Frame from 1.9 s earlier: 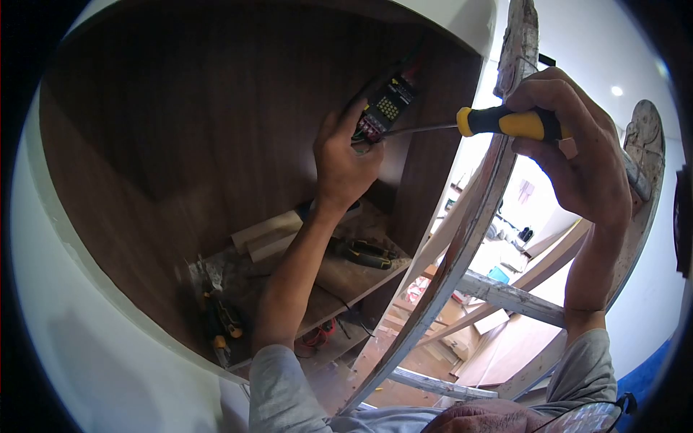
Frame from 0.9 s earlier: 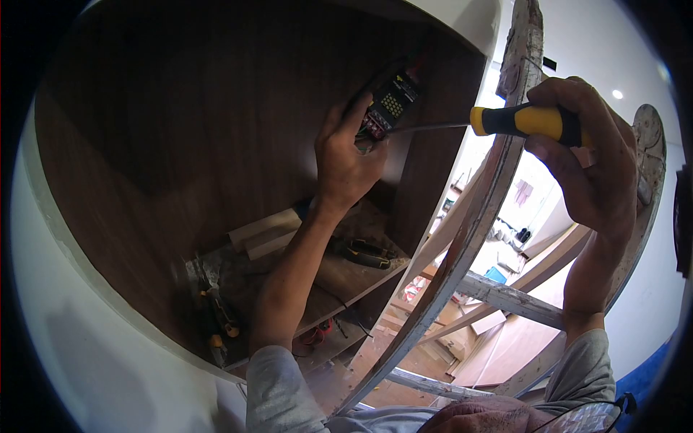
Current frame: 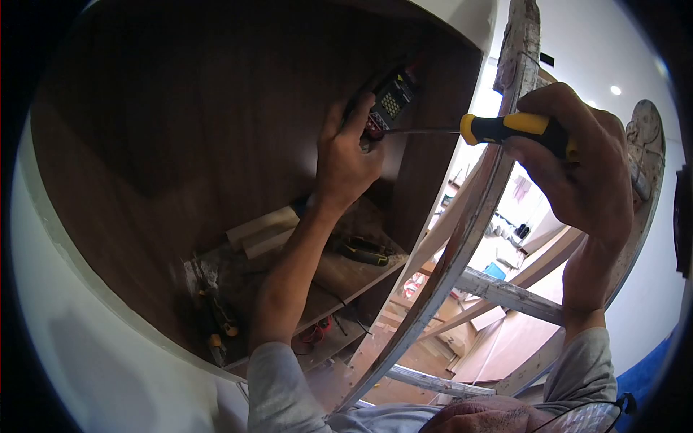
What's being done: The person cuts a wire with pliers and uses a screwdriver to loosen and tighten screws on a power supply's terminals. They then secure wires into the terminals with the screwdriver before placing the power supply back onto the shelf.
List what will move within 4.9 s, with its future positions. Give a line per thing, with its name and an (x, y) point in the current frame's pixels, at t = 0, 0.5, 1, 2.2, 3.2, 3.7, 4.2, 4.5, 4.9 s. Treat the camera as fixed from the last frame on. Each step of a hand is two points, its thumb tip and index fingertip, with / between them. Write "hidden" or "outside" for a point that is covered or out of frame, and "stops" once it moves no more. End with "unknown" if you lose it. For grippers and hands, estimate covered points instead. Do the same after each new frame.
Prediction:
yellow and black screwdriver: (479, 129) (476, 129) (475, 106) (464, 136) (524, 54) (506, 35) (498, 32) (496, 30) (502, 38)
black power supply: (388, 103) (388, 104) (402, 108) (402, 119) (412, 102) stops
black cable with green wire: hidden hidden (367, 113) (374, 166) (386, 148) stops
left hand: (380, 132)/(371, 90) (377, 133)/(369, 91) (395, 123)/(383, 87) (393, 118)/(390, 122) (387, 128)/(402, 102) stops
right hand: (512, 148)/(524, 106) (519, 145)/(508, 126) (520, 132)/(521, 96) (504, 138)/(515, 121) (569, 43)/outside outside outside (524, 2)/outside outside

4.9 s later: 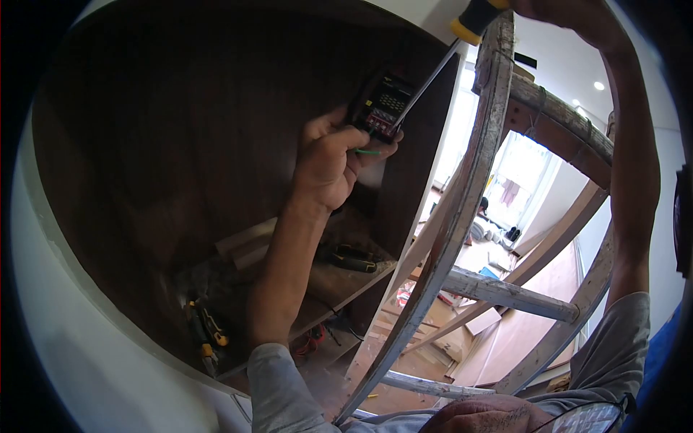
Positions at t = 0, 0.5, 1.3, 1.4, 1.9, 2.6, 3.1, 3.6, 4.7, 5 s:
right hand: outside (468, 1)/outside outside outside outside outside (500, 4)/outside (478, 8)/outside outside outside

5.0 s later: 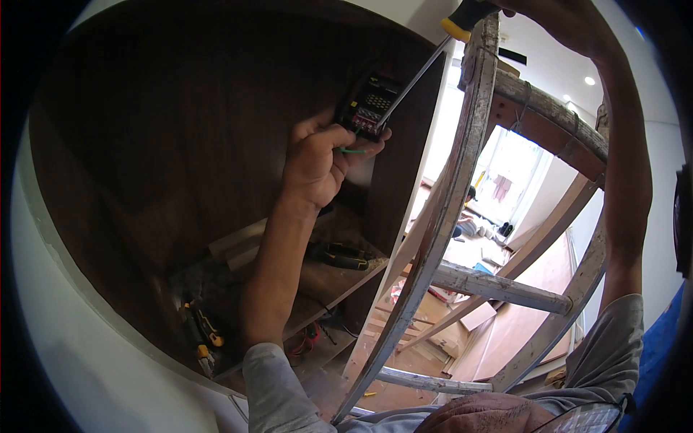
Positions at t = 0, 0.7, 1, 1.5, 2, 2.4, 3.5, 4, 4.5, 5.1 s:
yellow and black screwdriver: (455, 30) (443, 24) (421, 25) (431, 38) (470, 41) (528, 73) (518, 353) (474, 342) (466, 320) (540, 271)
black power supply: (374, 107) (369, 114) (358, 122) stops
black cable with green wire: (351, 150) (340, 158) (331, 158) stops
small silver screw: hidden hidden (349, 130) (355, 157) (343, 190) (367, 231) (419, 344) (430, 293) (432, 238) (465, 161)
left hand: (352, 131)/(367, 110) (344, 138)/(364, 119) (326, 135)/(349, 129) (293, 160)/(316, 161) (308, 179)/(326, 179) (327, 207)/(339, 199) (416, 337)/(415, 331) (465, 304)/(457, 286) (455, 255)/(462, 243) (321, 156)/(342, 162)
right hand: outside outside outside outside outside (586, 27)/outside (550, 370)/(557, 345) (511, 362)/(496, 340) (506, 338)/(484, 323) (574, 309)/(564, 281)

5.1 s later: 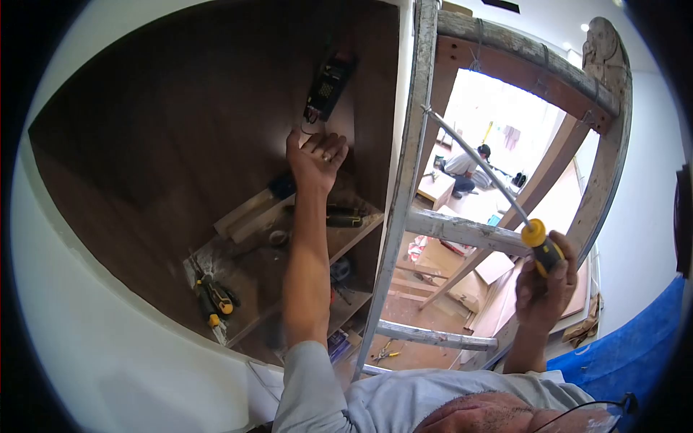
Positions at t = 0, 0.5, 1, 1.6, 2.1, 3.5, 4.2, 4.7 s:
yellow and black screwdriver: (522, 216) (532, 179) (492, 111) (447, 57) (435, 53) (366, 39) (350, 27) (358, 25)
black power supply: (328, 89) (321, 87) (343, 80) stops
black cable with green wire: (307, 129) (303, 124) (325, 123) (326, 121) (330, 122) (331, 120) (327, 123) (317, 117)
small silver screw: (426, 108) (382, 104) (346, 95) (341, 94) (341, 99) hidden hidden hidden
left hand: (297, 125)/(321, 128) (287, 106)/(307, 101) (316, 94)/(331, 91) (316, 89)/(326, 89) (319, 89)/(321, 88) (320, 90)/(328, 88) (329, 97)/(327, 87) (350, 108)/(332, 88)
right hand: (563, 261)/(553, 229) (595, 223)/(589, 189) (562, 130)/(562, 100) (498, 33)/(492, 16) (478, 25)/(475, 10) (380, 10)/outside outside outside

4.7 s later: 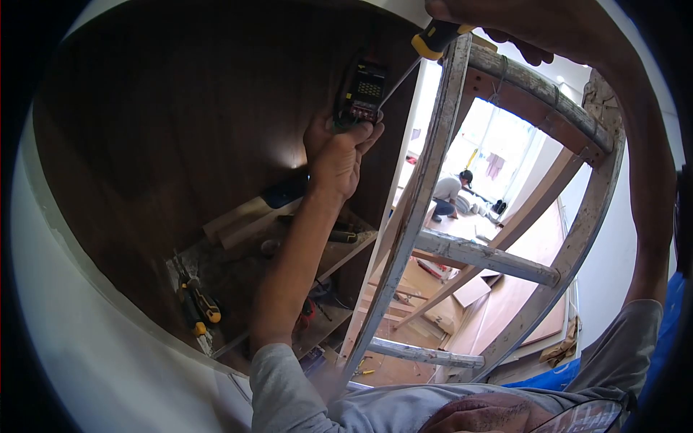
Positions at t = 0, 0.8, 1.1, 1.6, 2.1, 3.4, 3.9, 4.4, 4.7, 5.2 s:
yellow and black screwdriver: (428, 47) (429, 47) (425, 50) (414, 44) (402, 38) (395, 36) (395, 26) (411, 23) (439, 12) (463, 4)
left hand: (372, 122)/(355, 100) (376, 117)/(355, 98) (376, 117)/(351, 99) (374, 123)/(350, 100) (372, 123)/(349, 99) (368, 125)/(348, 104) (370, 127)/(355, 108) (364, 136)/(358, 92) (365, 140)/(365, 100) (355, 127)/(354, 98)
right hand: (439, 9)/(456, 15) (445, 9)/(461, 16) (439, 12)/(456, 19) (396, 0)/(432, 10) (412, 18)/(412, 4) outside outside outside outside outside

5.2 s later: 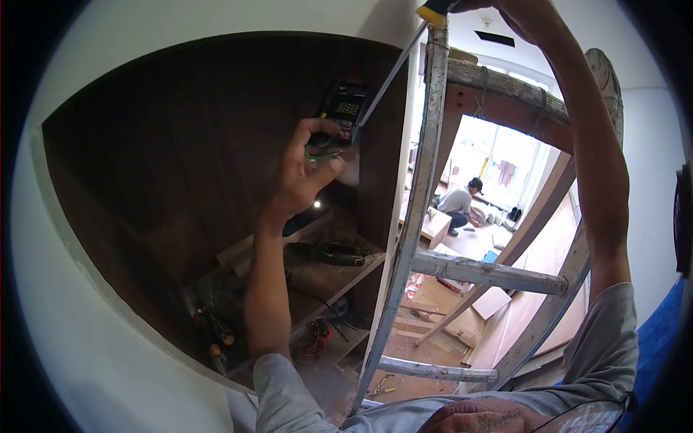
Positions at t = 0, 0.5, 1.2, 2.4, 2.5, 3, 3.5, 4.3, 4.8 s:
yellow and black screwdriver: (427, 22) (294, 79) (347, 180) (341, 185) (340, 186) (339, 188) (337, 188) (335, 191) (329, 191)
black power supply: (345, 111) (287, 128) (320, 109) (308, 111) stops
black cable with green wire: (321, 155) (261, 135) (286, 145) (280, 152) (277, 154) (285, 150) hidden hidden hidden
left hand: (342, 160)/(339, 131) (274, 123)/(286, 112) (299, 143)/(302, 121) (284, 151)/(278, 144) (282, 151)/(277, 145) (288, 148)/(283, 140) (291, 146)/(285, 140) (297, 149)/(284, 145) (296, 148)/(283, 145)
right hand: outside (284, 93)/(278, 89) (318, 93)/(323, 98) (312, 104)/(318, 109) (312, 101)/(320, 110) (311, 101)/(318, 109) (310, 105)/(317, 111) stops

